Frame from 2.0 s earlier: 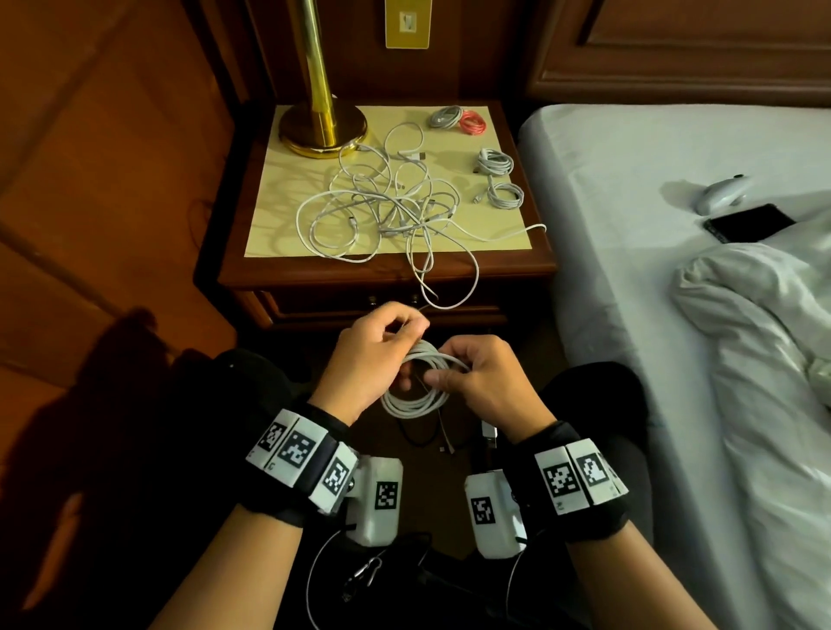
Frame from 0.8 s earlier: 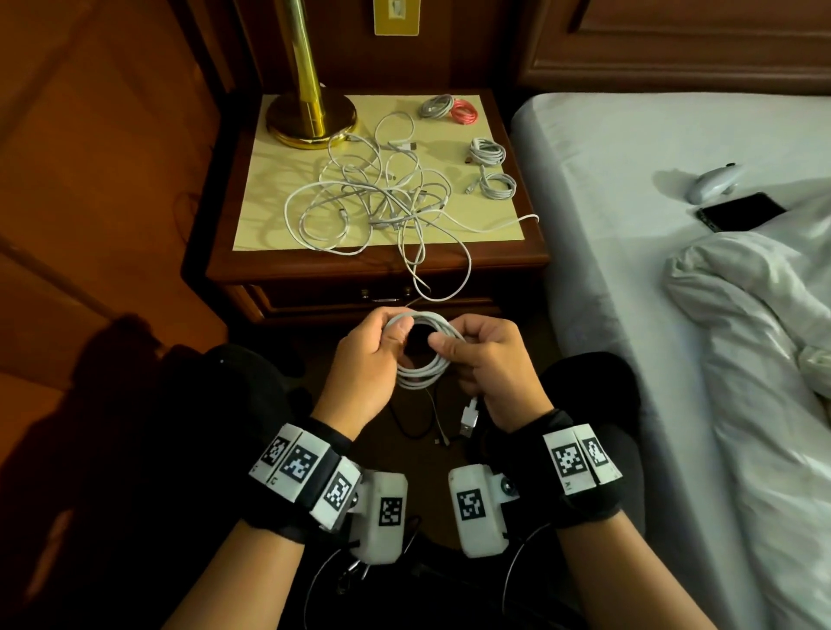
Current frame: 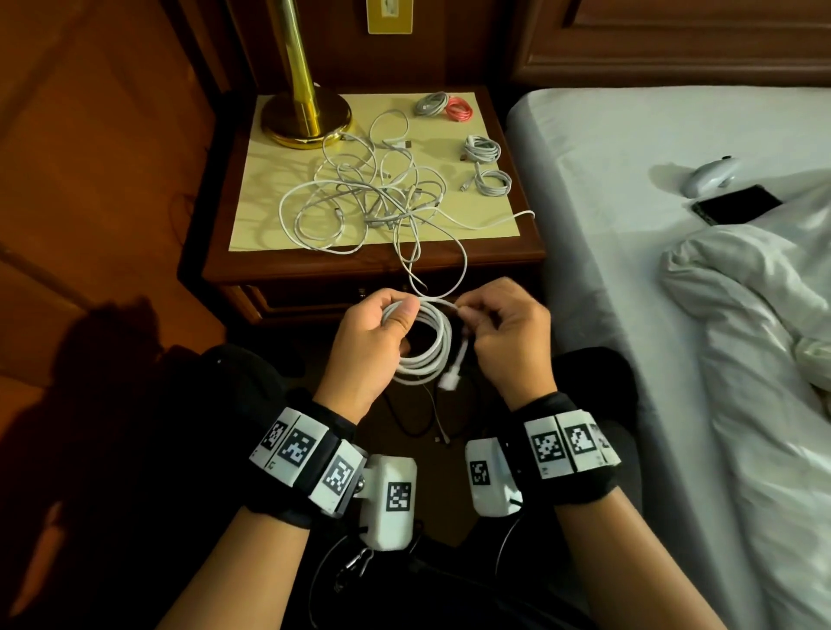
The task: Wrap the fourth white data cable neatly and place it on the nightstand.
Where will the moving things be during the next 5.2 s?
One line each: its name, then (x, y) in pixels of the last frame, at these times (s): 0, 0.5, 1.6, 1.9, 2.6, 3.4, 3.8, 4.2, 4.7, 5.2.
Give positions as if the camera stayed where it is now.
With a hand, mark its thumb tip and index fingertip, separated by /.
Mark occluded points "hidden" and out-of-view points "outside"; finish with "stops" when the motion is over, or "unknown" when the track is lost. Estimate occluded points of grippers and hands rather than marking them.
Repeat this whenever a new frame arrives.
white data cable: (419, 342) (415, 324) (418, 337) (413, 332) (418, 312) (405, 318) (402, 322) (412, 320) (413, 296) (442, 282)
left hand: (412, 294)/(423, 303) (401, 285)/(407, 292) (413, 317)/(406, 330) (403, 309)/(400, 322) (402, 283)/(408, 301) (387, 292)/(395, 312) (383, 296)/(399, 302) (385, 307)/(389, 289) (387, 288)/(386, 269) (349, 252)/(339, 236)
right hand: (466, 310)/(455, 306) (434, 318)/(417, 327) (432, 353)/(436, 348) (441, 339)/(448, 349) (444, 328)/(441, 327) (416, 328)/(408, 325) (398, 338)/(397, 336) (428, 315)/(421, 321) (431, 282)/(424, 293) (459, 275)/(456, 281)

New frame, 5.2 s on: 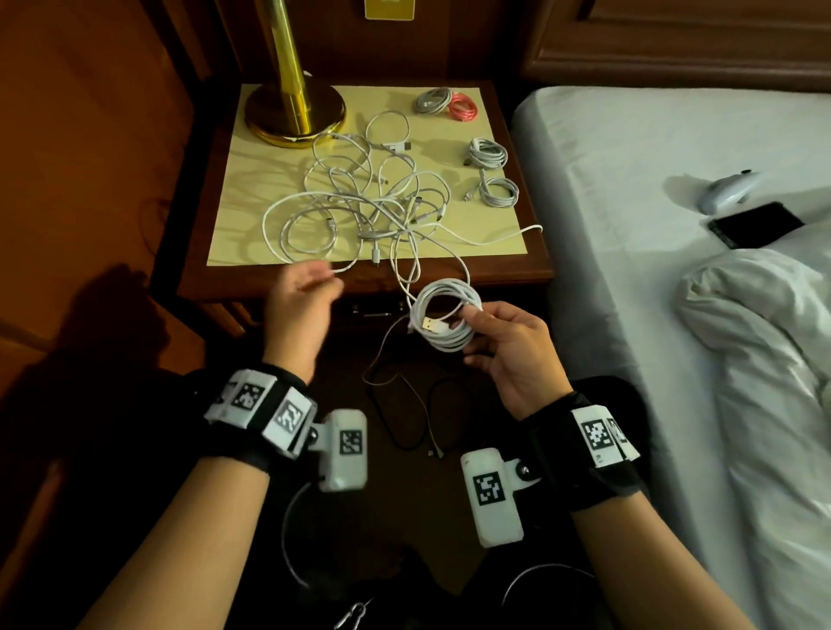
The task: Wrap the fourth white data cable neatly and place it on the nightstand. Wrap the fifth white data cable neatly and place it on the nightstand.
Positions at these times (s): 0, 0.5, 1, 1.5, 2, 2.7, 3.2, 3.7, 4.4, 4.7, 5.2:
white data cable: (445, 314) (507, 209) (478, 201) stops
white data cable: hidden hidden hidden (424, 235) (416, 65) outside outside outside outside outside outside
tangle of white cables: (364, 207) (364, 207) (364, 207) (364, 207) (364, 207) (445, 210) (473, 195) outside (337, 83) stops
left hand: (341, 278)/(330, 259) (266, 235)/(259, 226) (275, 246)/(260, 229) (275, 248)/(263, 230) (393, 111)/(370, 74) (468, 145)/(465, 100) (524, 60)/(528, 76) outside outside outside (390, 117)/(390, 150)
right hand: (465, 310)/(461, 315) (519, 212)/(522, 216) (497, 199)/(503, 207) (419, 239)/(423, 236) (443, 18)/(457, 32) unknown

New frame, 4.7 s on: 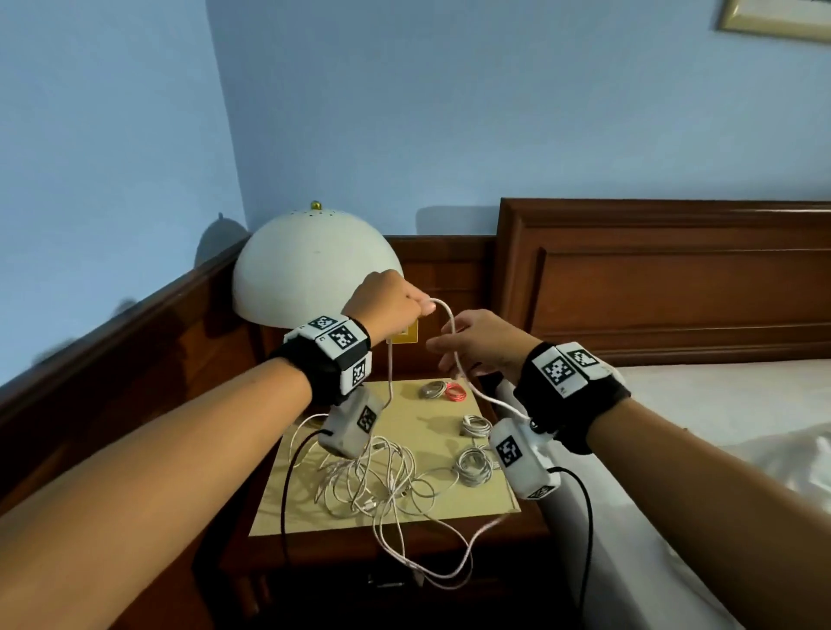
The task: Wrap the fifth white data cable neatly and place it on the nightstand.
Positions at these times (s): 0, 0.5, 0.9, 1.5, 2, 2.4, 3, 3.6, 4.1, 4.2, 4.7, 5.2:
white data cable: (454, 348) (477, 283) (448, 328) (446, 368) (454, 306) (445, 432) (423, 507) (386, 565) (395, 528) (372, 526) (362, 532) (398, 584)
tangle of white cables: (370, 478) (370, 478) (381, 419) (380, 488) (407, 561) (458, 615) outside stops
left hand: (430, 301)/(429, 303) (401, 423)/(401, 443) (377, 246)/(385, 264) (437, 324)/(440, 318) (392, 374)/(402, 387) (421, 354)/(406, 326) (316, 474)/(322, 500) (356, 475)/(367, 505) (357, 497)/(367, 523) (331, 493)/(338, 518) (330, 486)/(359, 499) (386, 538)/(406, 574)
right hand: (428, 344)/(438, 346) (530, 237)/(517, 254) (513, 322)/(510, 322) (433, 337)/(445, 349) (505, 277)/(507, 294) (466, 371)/(484, 400) (460, 532)/(479, 533) (393, 559)/(404, 579) (428, 503)/(440, 534) (432, 530)/(438, 555) (406, 589)/(407, 609) (396, 551)/(407, 570)

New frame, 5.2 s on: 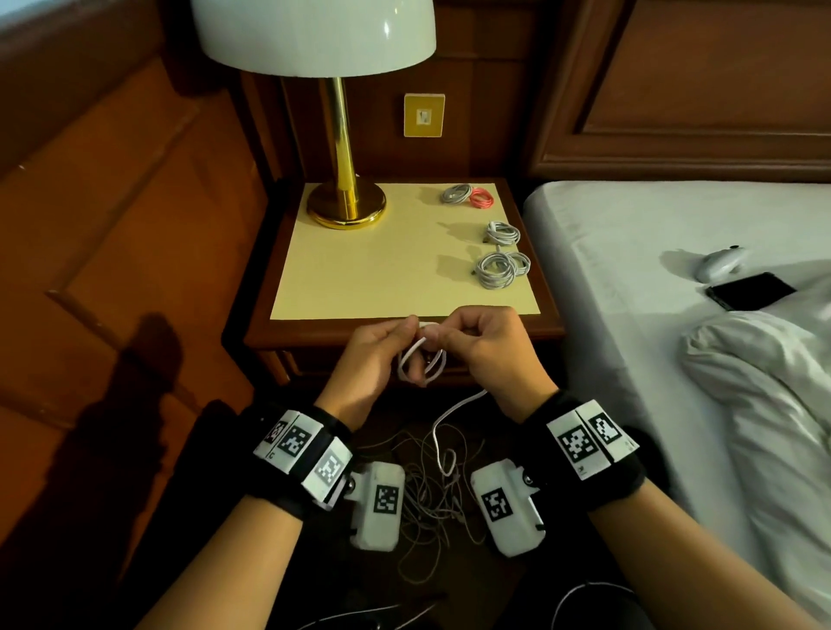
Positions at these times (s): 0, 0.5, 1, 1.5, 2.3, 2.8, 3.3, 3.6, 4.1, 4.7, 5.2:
white data cable: (423, 356) (411, 361) (396, 328) (422, 356) (371, 325) (405, 348) (421, 372) (426, 390) (345, 349) (421, 378) (440, 394)
left hand: (411, 316)/(432, 348) (388, 329)/(403, 352) (368, 307)/(390, 321) (410, 334)/(426, 355) (344, 303)/(349, 315) (392, 329)/(409, 352) (414, 345)/(433, 367) (413, 355)/(427, 375) (319, 321)/(324, 335) (416, 358)/(423, 379) (419, 356)/(436, 384)
right hand: (423, 326)/(433, 345) (457, 352)/(451, 365) (434, 384)/(433, 401) (423, 371)/(432, 381) (461, 357)/(457, 377) (407, 385)/(411, 407) (424, 366)/(463, 375) (420, 365)/(458, 376) (477, 381)/(481, 392) (429, 397)/(439, 408) (440, 364)/(470, 375)

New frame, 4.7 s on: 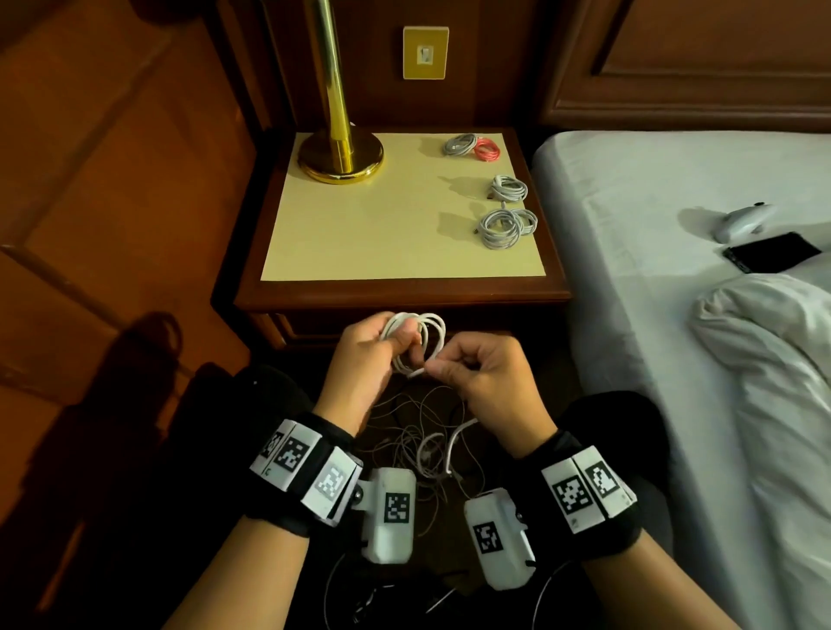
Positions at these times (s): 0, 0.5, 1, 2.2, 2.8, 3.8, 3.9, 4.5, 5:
white data cable: (415, 343) (435, 360) (357, 299) (353, 319) (394, 329) (380, 327) (386, 325) (422, 386) (419, 407)
left hand: (411, 321)/(418, 343) (413, 320)/(430, 350) (331, 274)/(337, 286) (330, 290)/(336, 298) (398, 312)/(408, 319) (357, 298)/(371, 312) (374, 302)/(392, 317) (439, 336)/(444, 368) (431, 344)/(441, 369)
right hand: (424, 362)/(434, 374) (436, 328)/(468, 340) (461, 347)/(460, 361) (469, 358)/(469, 361) (402, 378)/(404, 386) (458, 357)/(460, 368) (435, 371)/(440, 381) (419, 376)/(437, 358) (417, 424)/(416, 392)

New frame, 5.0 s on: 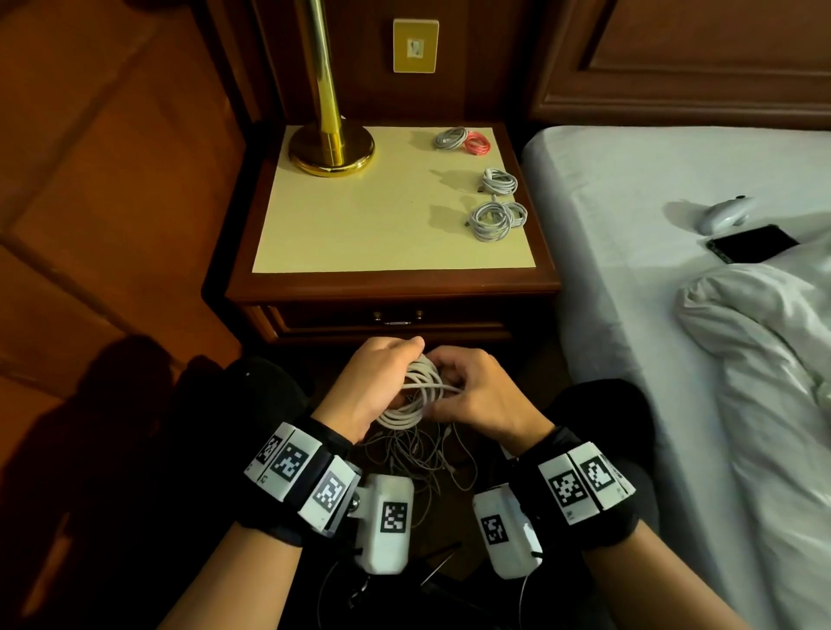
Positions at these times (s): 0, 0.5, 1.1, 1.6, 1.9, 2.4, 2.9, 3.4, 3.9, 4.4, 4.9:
white data cable: (413, 392) (425, 395) (434, 370) (443, 343) (447, 340) (458, 324) (440, 340) (431, 361) (426, 338) (442, 345) (438, 372)
left hand: (424, 331)/(434, 355) (431, 334)/(450, 354) (434, 362)/(440, 344) (441, 329)/(465, 301) (444, 315)/(455, 306) (453, 293)/(465, 310) (438, 311)/(439, 305) (421, 334)/(434, 340) (409, 313)/(411, 323) (429, 323)/(426, 333) (441, 355)/(444, 350)
right hand: (411, 408)/(410, 378) (436, 390)/(446, 396) (449, 368)/(445, 375) (442, 355)/(440, 349) (448, 342)/(446, 338) (456, 337)/(452, 325) (450, 349)/(448, 340) (475, 333)/(473, 334) (435, 353)/(426, 338) (445, 348)/(443, 353) (453, 379)/(436, 357)

